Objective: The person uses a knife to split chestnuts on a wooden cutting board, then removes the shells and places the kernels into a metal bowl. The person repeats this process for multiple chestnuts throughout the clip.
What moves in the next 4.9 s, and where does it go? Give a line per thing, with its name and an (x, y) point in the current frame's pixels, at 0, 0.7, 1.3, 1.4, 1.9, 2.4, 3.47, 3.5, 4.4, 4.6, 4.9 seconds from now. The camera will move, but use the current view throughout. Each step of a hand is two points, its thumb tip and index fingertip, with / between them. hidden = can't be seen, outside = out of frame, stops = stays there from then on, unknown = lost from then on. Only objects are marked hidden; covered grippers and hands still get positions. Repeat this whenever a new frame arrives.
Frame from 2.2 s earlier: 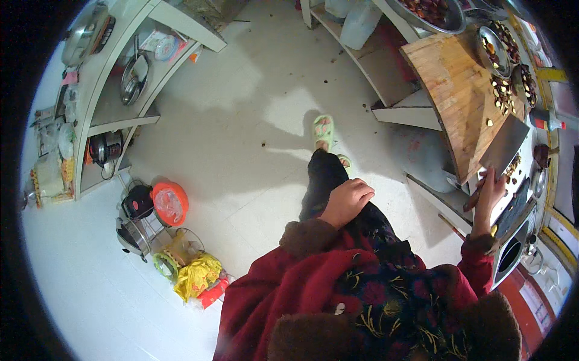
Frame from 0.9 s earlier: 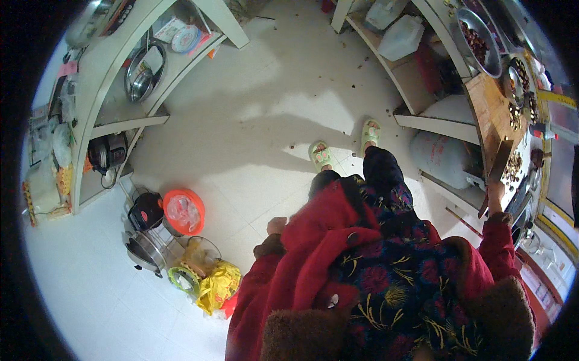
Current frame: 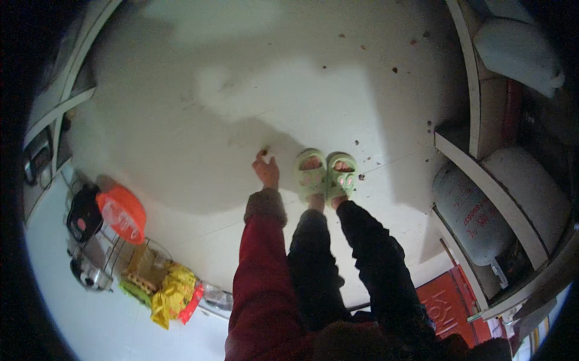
steel cleaver: (533, 307) (531, 314) (538, 275) (536, 279) (534, 287) (560, 255) (536, 290) (537, 290) (544, 298) stops
small brown chestnut: (264, 152) hidden hidden hidden hidden (561, 275) (555, 276) stops
left hand: (273, 156)/(265, 152) (279, 212)/(278, 211) (462, 262)/(462, 241) (512, 272)/(524, 243) unknown
right hand: (322, 189)/(324, 180) (503, 275)/(500, 275) (513, 301)/(511, 299) (513, 304)/(511, 302) (518, 307)/(517, 305) (545, 276)/(545, 275) (521, 317)/(523, 310) (521, 318)/(524, 310) (522, 331)/(528, 318) (522, 332)/(527, 320) (524, 333)/(526, 325)

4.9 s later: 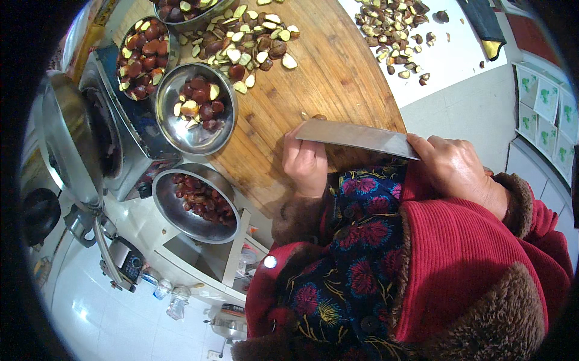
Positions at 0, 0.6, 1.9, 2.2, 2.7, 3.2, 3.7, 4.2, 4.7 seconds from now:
steel cleaver: (358, 139) (347, 132) (376, 109) (361, 138) (354, 139) (349, 134) (325, 120) (393, 66) (363, 84)
small brown chestnut: (319, 118) (317, 116) (315, 121) (313, 122) (310, 124) (311, 124) (311, 125) (300, 130) hidden
left hand: (315, 133)/(318, 123) (311, 132)/(312, 121) (318, 127)/(310, 121) (309, 137)/(304, 130) (310, 137)/(302, 129) (310, 139)/(308, 135) (313, 134)/(309, 132) (306, 136)/(280, 129) (208, 160)/(189, 163)
right hand: (425, 160)/(420, 144) (418, 153)/(418, 143) (419, 141)/(418, 138) (421, 151)/(419, 143) (413, 154)/(414, 147) (414, 150)/(414, 148) (381, 136)/(384, 134) (423, 107)/(426, 108) (407, 112)/(408, 109)

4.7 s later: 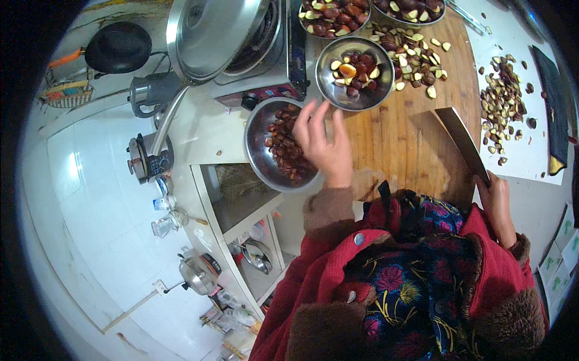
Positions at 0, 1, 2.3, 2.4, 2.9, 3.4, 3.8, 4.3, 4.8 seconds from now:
steel cleaver: (462, 142) (474, 133) (463, 122) (466, 123) (468, 123) (469, 134) (463, 164) (473, 161) (465, 171)
handful of brown chestnuts: hidden (291, 130) (393, 141) (388, 143) (389, 138) (387, 134) (379, 140) stops
left hand: (337, 113)/(324, 103) (300, 129)/(288, 122) (407, 154)/(389, 117) (400, 158)/(376, 121) (375, 153)/(372, 133) (407, 153)/(405, 144) (438, 164)/(443, 157) (439, 158)/(441, 149) (435, 170)/(443, 165)
right hand: (480, 179)/(482, 178) (480, 173)/(484, 171) (473, 164)/(480, 164) (474, 164)/(481, 164) (476, 166)/(482, 167) (476, 175)/(479, 171) (479, 199)/(481, 194) (479, 198)/(478, 194) (481, 212)/(484, 202)

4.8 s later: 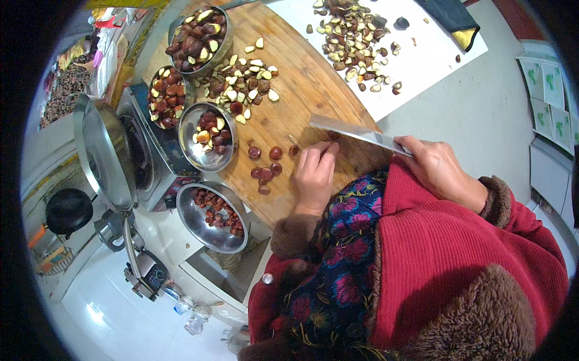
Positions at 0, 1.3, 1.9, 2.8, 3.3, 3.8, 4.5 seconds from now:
steel cleaver: (358, 134) (359, 146) (320, 132) (366, 119) (364, 120) (363, 118) (358, 150)
brown chestnut: (333, 135) (335, 131) (341, 146) (349, 169) stops
brown chestnut: (294, 151) (294, 151) (294, 151) (294, 149) (315, 140) (319, 137) (330, 135)
left hand: (333, 155)/(334, 146) (336, 154)/(340, 135) (340, 151)/(341, 137) (311, 161)/(307, 153) (312, 148)/(312, 138) (324, 142)/(317, 138) (327, 157)/(331, 146)
right hand: (406, 156)/(402, 144) (413, 166)/(412, 157) (366, 139)/(368, 134) (399, 139)/(400, 136) (399, 141)/(401, 140) (400, 140)/(402, 137) (414, 162)/(412, 155)

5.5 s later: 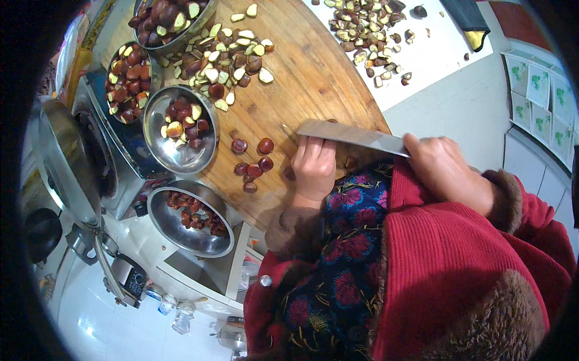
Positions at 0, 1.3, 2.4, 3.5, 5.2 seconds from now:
steel cleaver: (355, 137) (351, 108) (349, 141) (331, 124) (357, 98)
brown chestnut: (331, 122) (348, 154) stops
brown chestnut: (265, 145) (295, 133) (321, 127) stops
left hand: (330, 148)/(333, 129) (299, 140)/(292, 129) (319, 149)/(322, 132) (326, 144)/(327, 133) (324, 135)/(311, 126)
right hand: (408, 153)/(409, 147) (397, 126)/(402, 125) (412, 151)/(410, 145) (383, 137)/(387, 132) (394, 133)/(397, 132)

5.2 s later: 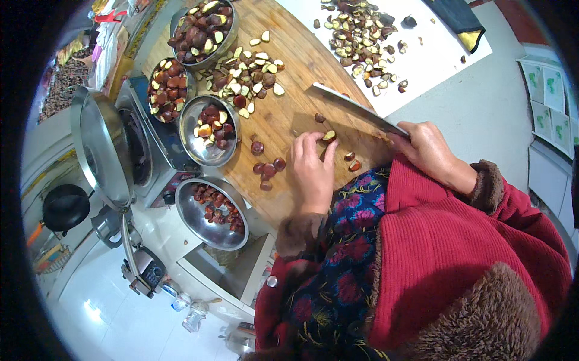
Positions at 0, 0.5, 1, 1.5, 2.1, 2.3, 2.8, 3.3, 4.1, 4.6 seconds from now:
steel cleaver: (359, 107) (364, 113) (363, 120) (363, 124) (366, 143) (357, 146) (357, 149) (322, 141) (329, 121) (392, 60)
brown chestnut: (328, 136) (331, 142) (339, 138) (348, 150) hidden hidden hidden hidden hidden hidden
brown chestnut: hidden hidden (299, 173) (299, 173) (335, 153) (319, 158) (328, 140) (323, 151) (342, 158) (344, 157)
left hand: (331, 141)/(318, 133) (334, 149)/(322, 140) (341, 147)/(338, 133) (310, 171)/(299, 160) (346, 149)/(335, 146) (332, 148)/(325, 145) (327, 151)/(323, 144) (334, 147)/(326, 146) (350, 157)/(338, 152) (307, 165)/(301, 160)
right hand: (393, 138)/(398, 137) (400, 141)/(401, 139) (401, 142)/(403, 140) (400, 142)/(406, 140) (413, 152)/(416, 151) (411, 152)/(410, 148) (411, 155)/(410, 148) (375, 146)/(377, 143) (369, 142)/(375, 137) (412, 104)/(418, 105)

